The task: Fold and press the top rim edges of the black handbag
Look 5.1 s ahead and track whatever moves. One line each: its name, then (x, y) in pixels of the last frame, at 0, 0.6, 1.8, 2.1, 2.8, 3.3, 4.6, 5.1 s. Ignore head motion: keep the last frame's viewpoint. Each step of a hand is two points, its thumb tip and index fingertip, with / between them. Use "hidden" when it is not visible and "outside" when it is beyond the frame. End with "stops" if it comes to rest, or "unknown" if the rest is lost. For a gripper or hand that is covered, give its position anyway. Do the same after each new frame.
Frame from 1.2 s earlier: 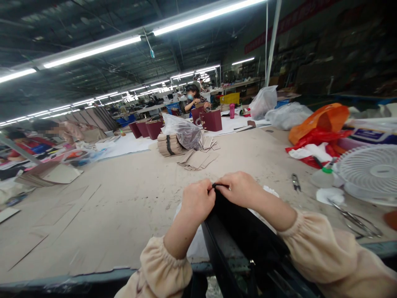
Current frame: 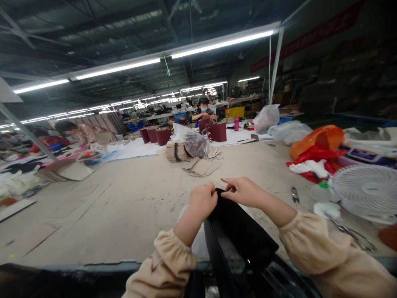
left hand: (214, 193)/(212, 196) (214, 195)/(213, 192) (214, 202)/(211, 199) (213, 196)/(210, 198) (213, 193)/(210, 199) (211, 194)/(208, 201) (206, 201)/(205, 195) (207, 199)/(207, 198)
right hand: (223, 195)/(219, 186) (221, 196)/(217, 185) (218, 191)/(214, 191) (218, 191)/(214, 191) (218, 191)/(214, 191) (218, 193)/(214, 192) (217, 190)/(217, 192) (217, 190)/(217, 192)

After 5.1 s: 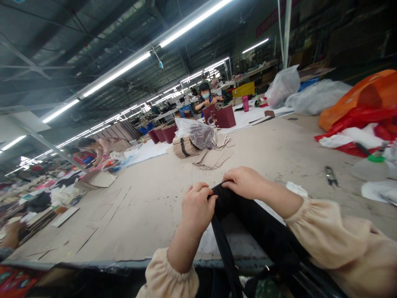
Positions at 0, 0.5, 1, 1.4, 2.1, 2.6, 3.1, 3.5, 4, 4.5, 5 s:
black handbag: (254, 242) (254, 241) (252, 239) (249, 239) (247, 236) (247, 236) (246, 238) (242, 242) (243, 245) (248, 241) (251, 245)
left hand: (214, 196)/(213, 194) (210, 193)/(213, 196) (210, 193)/(212, 195) (209, 193)/(210, 194) (211, 192)/(211, 193) (210, 193)/(210, 195) (209, 192)/(209, 195) (210, 192)/(208, 195) (211, 196)/(208, 198) (229, 183)/(223, 192) (217, 166)/(225, 184)
right hand: (224, 184)/(225, 185) (224, 184)/(226, 186) (222, 187)/(220, 181) (218, 188)/(218, 189) (219, 188)/(219, 188) (219, 188)/(221, 189) (216, 190)/(214, 188) (216, 193)/(215, 185) (264, 196)/(252, 182) (261, 198)/(254, 193) (270, 200)/(262, 201)

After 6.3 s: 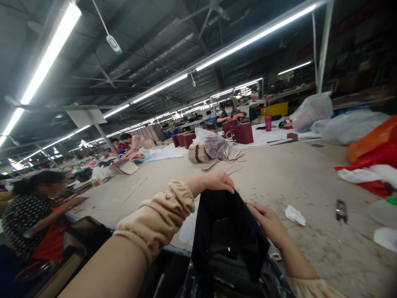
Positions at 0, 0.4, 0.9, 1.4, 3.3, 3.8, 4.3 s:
black handbag: (226, 242) (225, 241) (227, 238) (226, 239) (201, 227) (237, 225) (211, 212)
left hand: (234, 193)/(234, 193) (230, 193)/(233, 193) (218, 189)/(210, 191) (211, 186)/(205, 190) unknown
right hand: (247, 206)/(242, 206) (245, 222)/(247, 221) (247, 220)/(256, 232) (257, 210)/(253, 216) (227, 241)/(235, 255) (247, 218)/(249, 228) (224, 226)/(226, 210)

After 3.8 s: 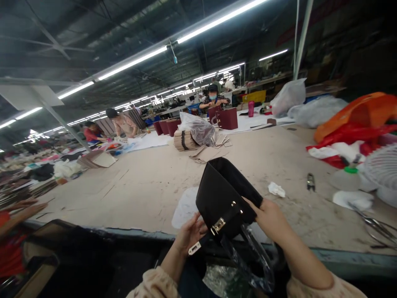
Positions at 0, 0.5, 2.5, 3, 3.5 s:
black handbag: (231, 205) (206, 197) (171, 228) (184, 232) hidden
right hand: (242, 198)/(243, 207) (221, 209)/(220, 193) (172, 292)/(158, 237) (183, 212)/(180, 186) outside/(156, 262)

